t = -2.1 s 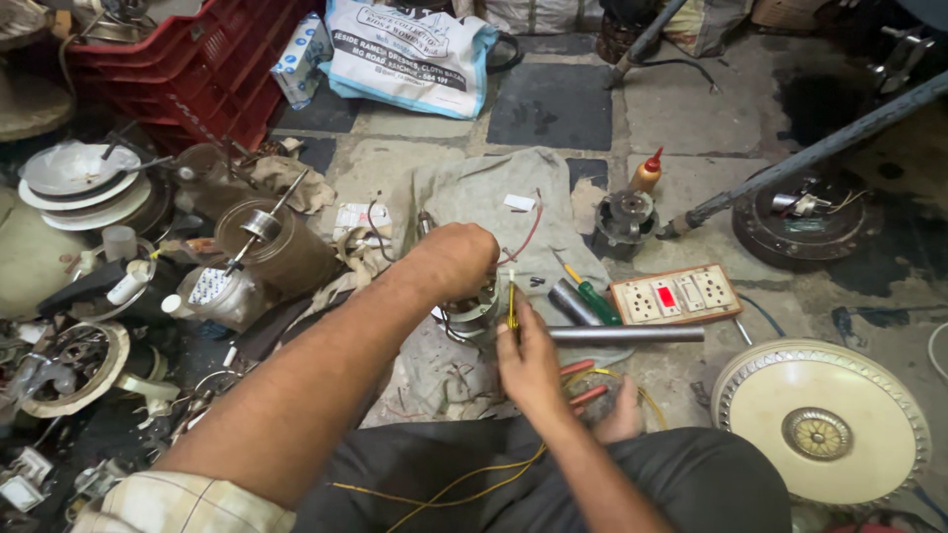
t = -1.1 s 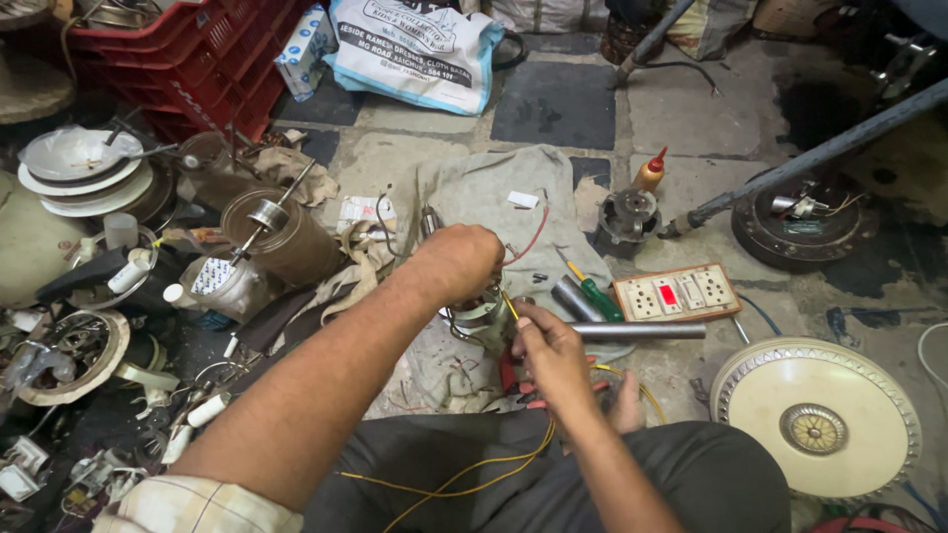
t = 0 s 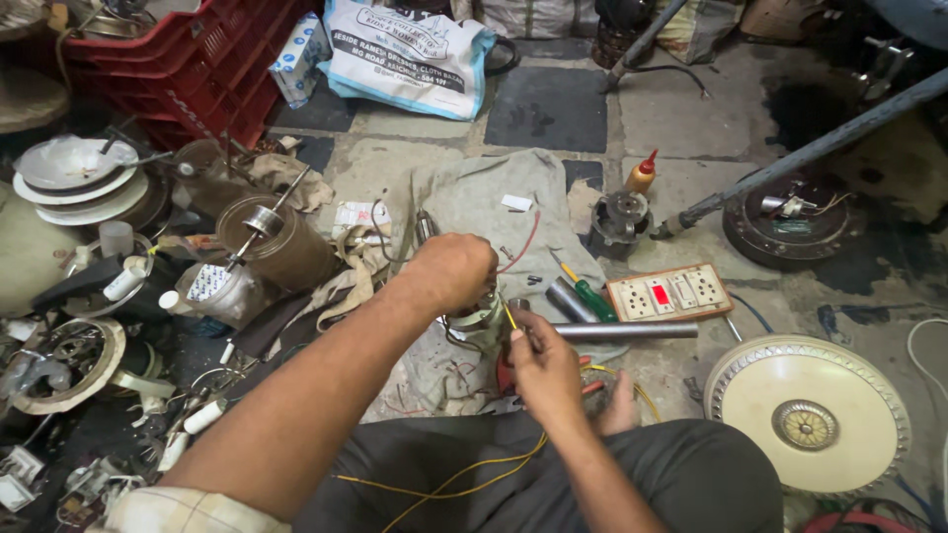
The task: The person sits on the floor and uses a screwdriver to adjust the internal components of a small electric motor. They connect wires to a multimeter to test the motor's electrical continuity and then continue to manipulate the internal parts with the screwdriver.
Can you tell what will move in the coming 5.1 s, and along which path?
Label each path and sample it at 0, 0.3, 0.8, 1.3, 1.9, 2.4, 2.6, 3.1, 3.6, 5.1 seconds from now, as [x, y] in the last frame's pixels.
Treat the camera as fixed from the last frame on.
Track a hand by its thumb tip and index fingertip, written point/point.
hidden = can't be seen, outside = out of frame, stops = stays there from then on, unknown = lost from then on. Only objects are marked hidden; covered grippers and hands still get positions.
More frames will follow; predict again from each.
small metal electric motor housing with wires: [470, 309] [466, 304] [466, 314] [476, 318] [472, 319] [457, 295] [449, 284] [454, 274] [459, 274] [475, 283]
yellow tester screwdriver: [514, 323] [533, 319] [524, 309] [522, 299] [525, 299] [559, 286] [590, 330] [536, 332] [528, 324] [523, 291]
left hand: [477, 284]/[476, 278] [471, 288]/[473, 275] [477, 289]/[477, 281] [493, 296]/[491, 284] [475, 301]/[480, 291] [460, 316]/[474, 270] [455, 297]/[470, 261] [468, 291]/[459, 234] [474, 286]/[456, 234] [500, 313]/[468, 245]
right hand: [512, 330]/[511, 310] [532, 330]/[531, 310] [507, 316]/[521, 295] [504, 314]/[511, 285] [509, 299]/[508, 289] [540, 294]/[543, 289] [566, 341]/[569, 335] [536, 345]/[533, 319] [531, 337]/[524, 331] [532, 285]/[521, 278]

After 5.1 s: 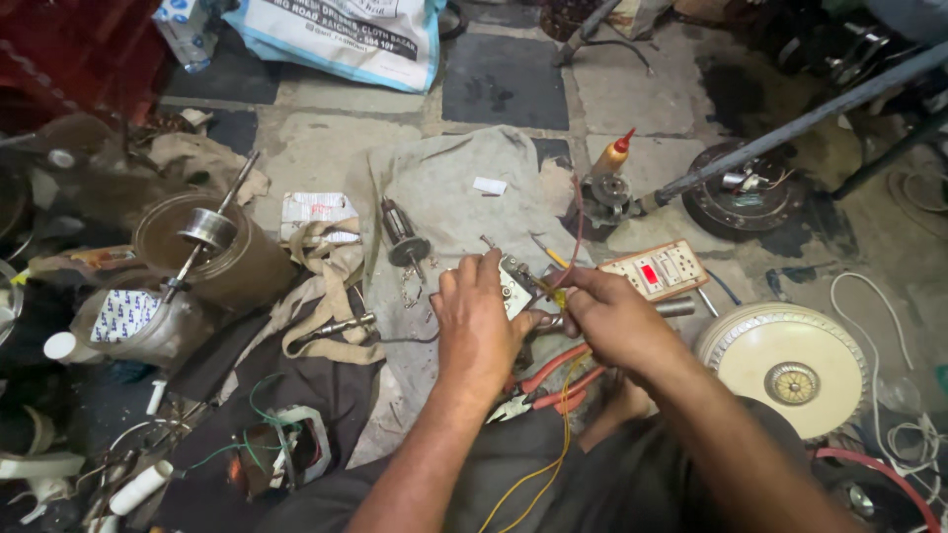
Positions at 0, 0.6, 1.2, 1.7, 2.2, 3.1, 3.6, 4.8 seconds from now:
small metal electric motor housing with wires: [508, 293] [522, 305] [432, 320] outside outside outside outside outside
yellow tester screwdriver: [557, 296] [574, 309] [646, 342] outside outside outside outside outside
left hand: [540, 324]/[495, 250] [548, 324]/[502, 273] [468, 324]/[395, 303] outside outside outside outside outside
right hand: [571, 289]/[549, 281] [586, 329]/[583, 294] [646, 363]/[640, 330] outside outside outside outside outside

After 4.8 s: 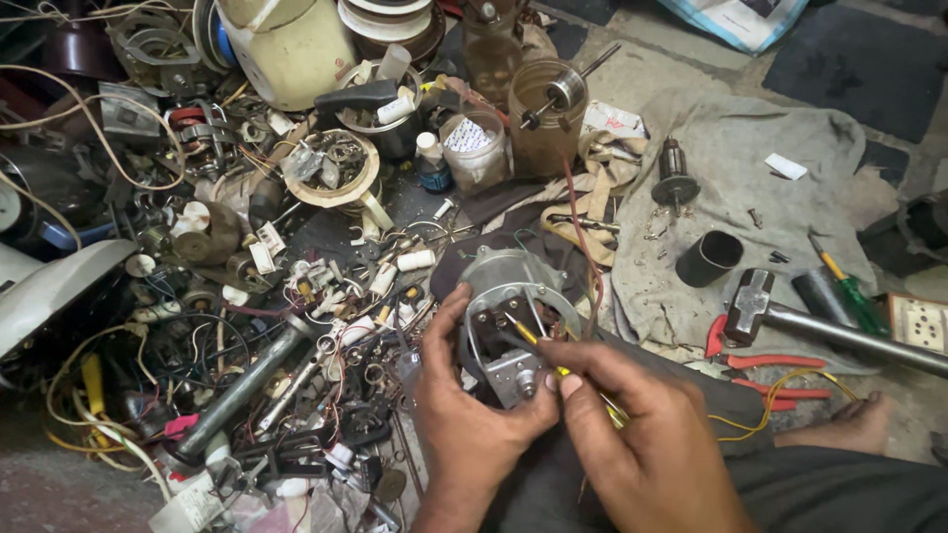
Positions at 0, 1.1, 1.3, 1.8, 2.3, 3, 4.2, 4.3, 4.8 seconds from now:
small metal electric motor housing with wires: [511, 326] [511, 332] [518, 333] [528, 336] [550, 326] [541, 323] [558, 320] stops
yellow tester screwdriver: [560, 369] [553, 367] [571, 375] [613, 398] [627, 382] [625, 391] [608, 367] [607, 348] [619, 369]
left hand: [552, 375]/[461, 296] [547, 374]/[458, 302] [558, 382]/[465, 304] [589, 392]/[492, 312] [633, 397]/[539, 309] [618, 381]/[536, 308] [624, 374]/[542, 300] [632, 368]/[541, 299] [610, 349]/[534, 295]
right hand: [571, 387]/[552, 352] [577, 381]/[555, 360] [575, 393]/[557, 363] [632, 439]/[622, 374] [647, 450]/[632, 365] [623, 435]/[620, 364] [615, 429]/[622, 351] [608, 432]/[619, 348] [620, 438]/[608, 348]

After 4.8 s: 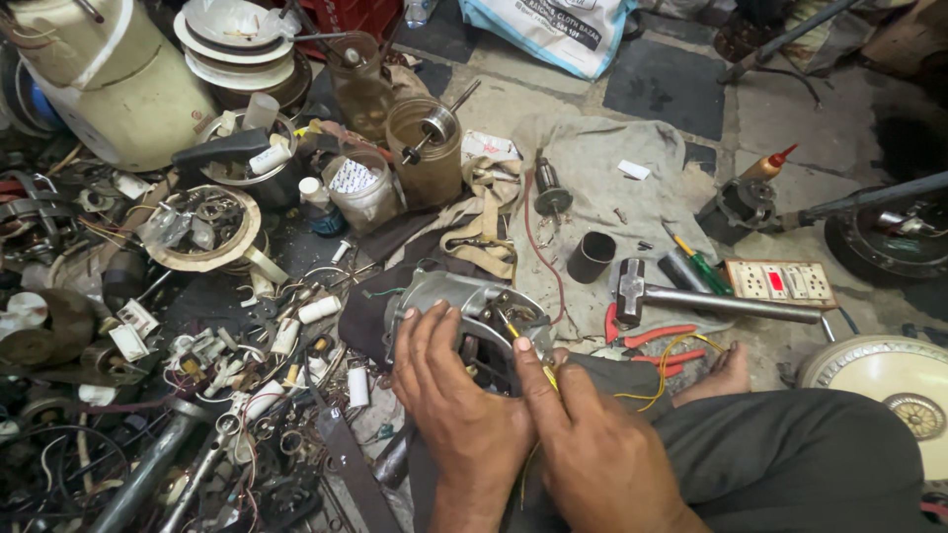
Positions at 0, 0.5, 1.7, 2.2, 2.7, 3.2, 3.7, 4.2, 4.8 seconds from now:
small metal electric motor housing with wires: [470, 326] [469, 327] [460, 346] [433, 323] [616, 227] [637, 211] [638, 198] [647, 199] [649, 197]
yellow tester screwdriver: [538, 361] [545, 369] [632, 388] [614, 382] [643, 336] [602, 354] [607, 370] stops
left hand: [526, 344]/[448, 309] [537, 367]/[448, 315] [489, 383]/[408, 331] [417, 330]/[351, 314] [614, 218]/[591, 190] [647, 201]/[634, 178] [658, 211]/[630, 167] [656, 215]/[653, 171] [658, 212]/[653, 169]
right hand: [551, 424]/[524, 343] [550, 396]/[547, 339] [620, 398]/[623, 393] [601, 378]/[599, 355] [632, 313]/[620, 278] [624, 354]/[617, 331] [640, 333]/[631, 323] [626, 328]/[628, 324] [767, 221]/[752, 212]

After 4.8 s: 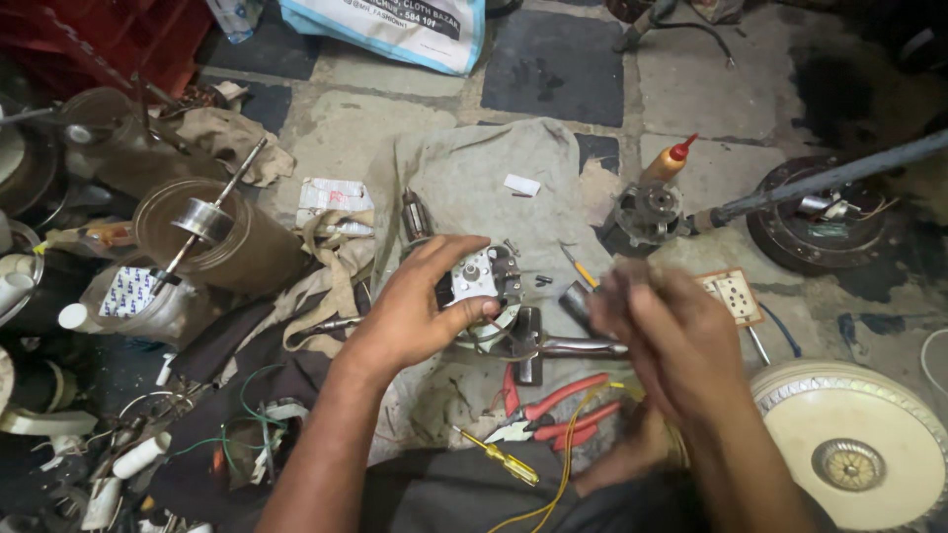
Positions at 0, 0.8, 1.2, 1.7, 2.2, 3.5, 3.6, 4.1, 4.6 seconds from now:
right hand: [642, 296]/[625, 278] [543, 275]/[548, 264] [530, 277]/[532, 262] [545, 271]/[543, 236] [552, 263]/[547, 247] [544, 269]/[539, 262] [543, 269]/[539, 262] [539, 270]/[535, 263] [541, 277]/[534, 268]

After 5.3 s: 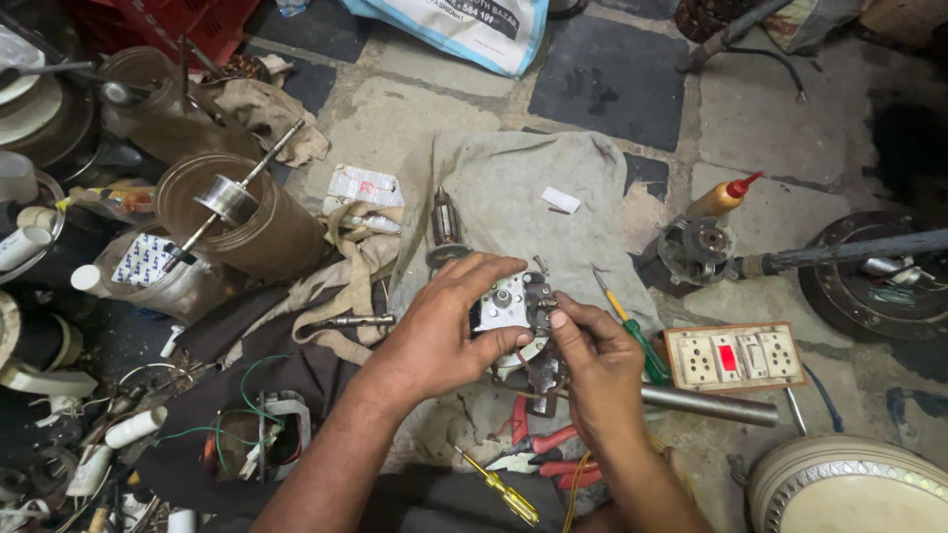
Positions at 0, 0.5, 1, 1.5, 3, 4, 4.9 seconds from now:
small metal electric motor housing with wires: [511, 312] [511, 315] [512, 315] [512, 314] [514, 317] [525, 344] [535, 352]
left hand: [527, 341]/[520, 265] [528, 345]/[522, 268] [526, 344]/[521, 268] [528, 341]/[521, 267] [524, 343]/[527, 270] [545, 329]/[541, 306] [545, 317]/[548, 293]
right hand: [560, 319]/[559, 302] [559, 317]/[553, 306] [562, 317]/[554, 306] [567, 311]/[565, 309] [567, 313]/[561, 313] [540, 337]/[554, 310] [540, 346]/[569, 314]

